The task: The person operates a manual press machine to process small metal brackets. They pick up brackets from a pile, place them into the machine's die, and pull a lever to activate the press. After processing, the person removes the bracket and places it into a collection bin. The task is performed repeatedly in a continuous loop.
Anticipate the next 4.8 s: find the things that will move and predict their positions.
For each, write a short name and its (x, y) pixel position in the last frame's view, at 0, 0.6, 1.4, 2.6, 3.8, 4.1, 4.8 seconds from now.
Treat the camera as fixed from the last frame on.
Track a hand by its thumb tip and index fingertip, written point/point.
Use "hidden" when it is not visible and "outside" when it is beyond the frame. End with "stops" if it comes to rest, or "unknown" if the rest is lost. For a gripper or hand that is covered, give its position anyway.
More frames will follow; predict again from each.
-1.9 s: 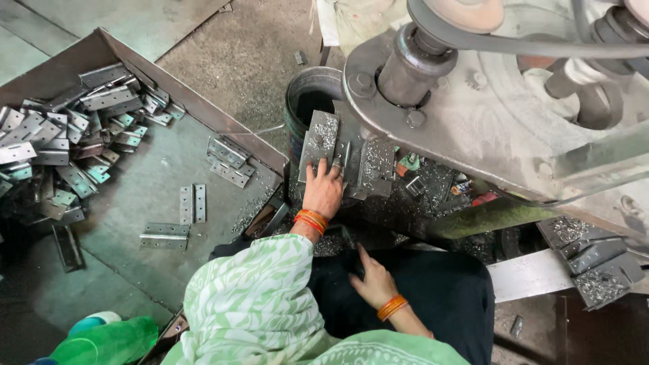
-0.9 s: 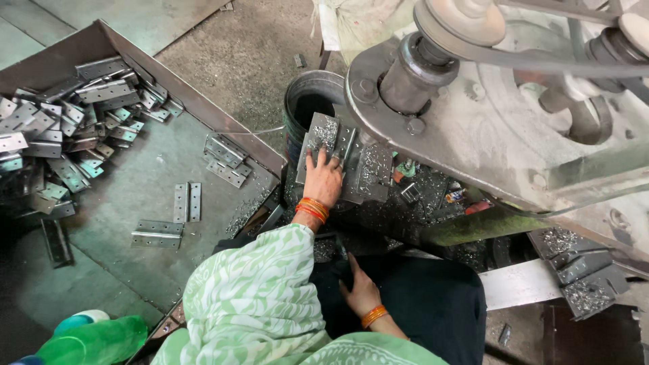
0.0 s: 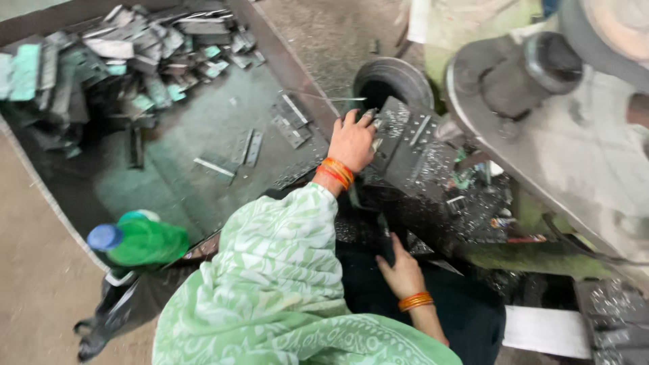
steel hinge with holes: (247, 147) (247, 147) (263, 180) (411, 156) (414, 133) stops
steel hinge with holes: (216, 167) (211, 165) (262, 144) stops
left hand: (366, 143)/(369, 130) (225, 172)/(217, 161) (252, 180)/(238, 154) (386, 184)/(390, 168) (392, 159)/(390, 154) (392, 154)/(392, 148) (399, 154)/(399, 142)
right hand: (379, 258)/(395, 232) (379, 255)/(393, 227) (378, 256)/(393, 226) (376, 253)/(393, 221) (360, 263)/(382, 233) (373, 255)/(388, 228) (371, 254)/(387, 228)

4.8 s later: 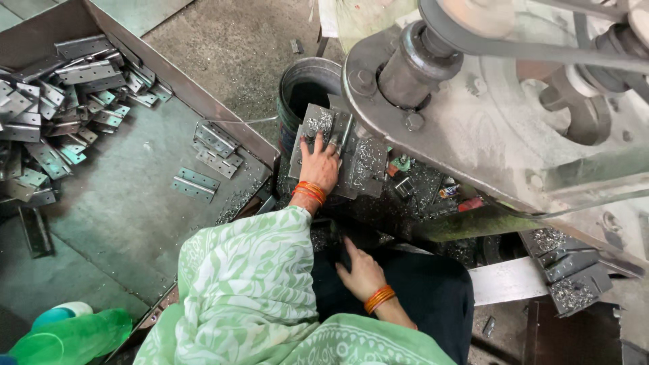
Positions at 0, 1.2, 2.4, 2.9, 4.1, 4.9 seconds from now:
steel hinge with holes: (345, 136) (341, 170) (340, 164) (343, 155) (342, 138) (344, 132)
left hand: (340, 161)/(338, 149) (329, 202)/(331, 188) (337, 186)/(335, 174) (334, 180)/(333, 172) (339, 157)/(336, 150) (340, 162)/(334, 151)
right hand: (339, 267)/(348, 236) (342, 266)/(354, 231) (343, 207)/(345, 184) (344, 274)/(355, 238) (338, 275)/(348, 243) (338, 272)/(348, 240)

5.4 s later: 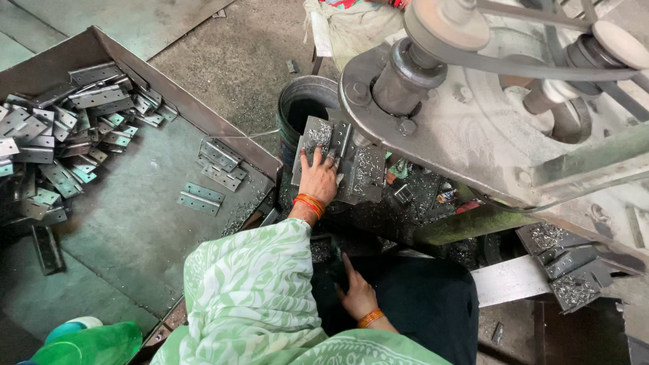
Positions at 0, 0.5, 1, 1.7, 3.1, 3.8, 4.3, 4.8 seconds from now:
bent metal lever with dark grip: (336, 248) (335, 234) (340, 229) (337, 233) (334, 230) (335, 230) (339, 237) (336, 237)
steel hinge with holes: (201, 199) (201, 199) (201, 199) (203, 215) (297, 173) (335, 176) (336, 165) (338, 157)
left hand: (335, 175)/(334, 162) (247, 153)/(237, 140) (222, 198)/(206, 200) (213, 224)/(202, 219) (288, 179)/(284, 153) (325, 209)/(324, 196) (329, 188)/(329, 177) (329, 182)/(330, 169)
right hand: (335, 285)/(346, 253) (343, 273)/(349, 242) (344, 270)/(351, 237) (340, 273)/(346, 239) (336, 271)/(343, 236) (339, 269)/(345, 234) (341, 275)/(350, 241) (340, 272)/(349, 242)

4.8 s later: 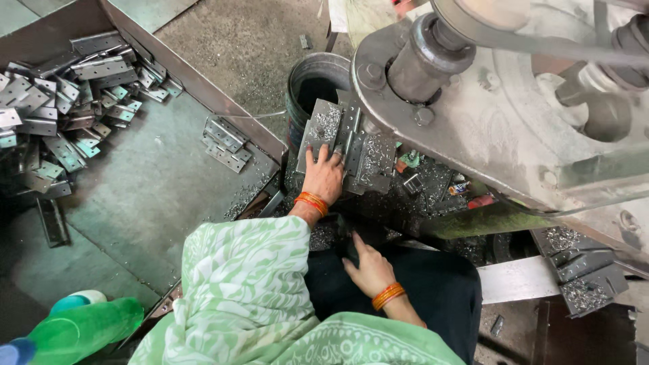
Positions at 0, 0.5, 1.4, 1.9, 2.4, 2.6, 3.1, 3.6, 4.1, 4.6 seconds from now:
steel hinge with holes: (350, 145) (349, 139) (352, 135) (352, 134) (352, 127) (351, 128) (351, 126) (354, 128) (346, 169) (346, 174)
left hand: (339, 171)/(340, 157) (338, 166)/(341, 154) (343, 157)/(344, 151) (344, 160)/(343, 148) (345, 155)/(345, 142) (346, 159)/(346, 147) (345, 158)/(342, 153) (343, 157)/(343, 147) (338, 208)/(332, 202) (332, 201)/(333, 189)
right hand: (346, 263)/(356, 233) (343, 261)/(354, 228) (346, 265)/(355, 232) (346, 263)/(356, 230) (343, 270)/(354, 236) (345, 259)/(355, 227) (346, 263)/(355, 229) (344, 278)/(354, 239) (348, 260)/(357, 226) (346, 261)/(356, 229)

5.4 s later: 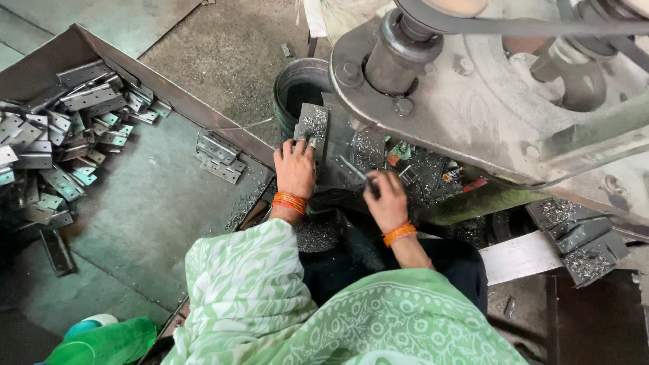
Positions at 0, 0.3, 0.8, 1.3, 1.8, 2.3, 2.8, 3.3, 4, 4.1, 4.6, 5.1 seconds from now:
bent metal lever with dark grip: (341, 219) (341, 219) (337, 233) (337, 219) (338, 222) (338, 227) (335, 235) (337, 229) stops
steel hinge with holes: (354, 170) (335, 158) (333, 156) (333, 156) (334, 152) (333, 147) (335, 145) (335, 137) (335, 136) (336, 136) (336, 130) (335, 136)
left hand: (309, 164)/(309, 146) (324, 187)/(322, 176) (327, 179)/(326, 168) (329, 179)/(324, 173) (327, 177)/(325, 171) (327, 170)/(325, 162) (328, 169)/(326, 162) (329, 158)/(328, 154) (332, 163)/(328, 156) (333, 166)/(328, 159) (335, 163)/(331, 150) (328, 168)/(327, 157)
right hand: (369, 189)/(372, 178) (342, 192)/(342, 180) (338, 270)/(348, 236) (345, 253)/(352, 222) (343, 262)/(350, 229) (341, 263)/(349, 229) (336, 272)/(344, 238) (342, 267)/(348, 235) (341, 268)/(346, 234) (339, 268)/(345, 234) (344, 265)/(349, 232) (342, 263)/(348, 230)

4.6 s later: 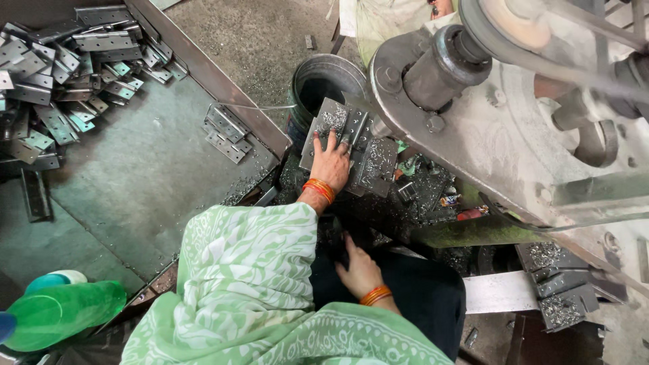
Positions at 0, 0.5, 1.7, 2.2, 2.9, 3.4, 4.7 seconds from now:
bent metal lever with dark grip: (338, 226) (338, 226) (337, 216) (336, 216) (340, 216) (339, 212) (339, 220)
steel hinge with holes: hidden hidden (225, 141) (228, 150) (226, 176) (221, 165) (343, 153)
left hand: (349, 162)/(346, 149) (341, 166)/(341, 154) (244, 143)/(236, 133) (252, 171)/(249, 169) (223, 188)/(203, 175) (218, 160)/(204, 142) (337, 174)/(334, 163)
right hand: (338, 265)/(348, 232) (337, 262)/(348, 231) (340, 253)/(347, 223) (339, 252)/(346, 222) (339, 254)/(348, 223) (334, 250)/(346, 220) (335, 258)/(346, 225)

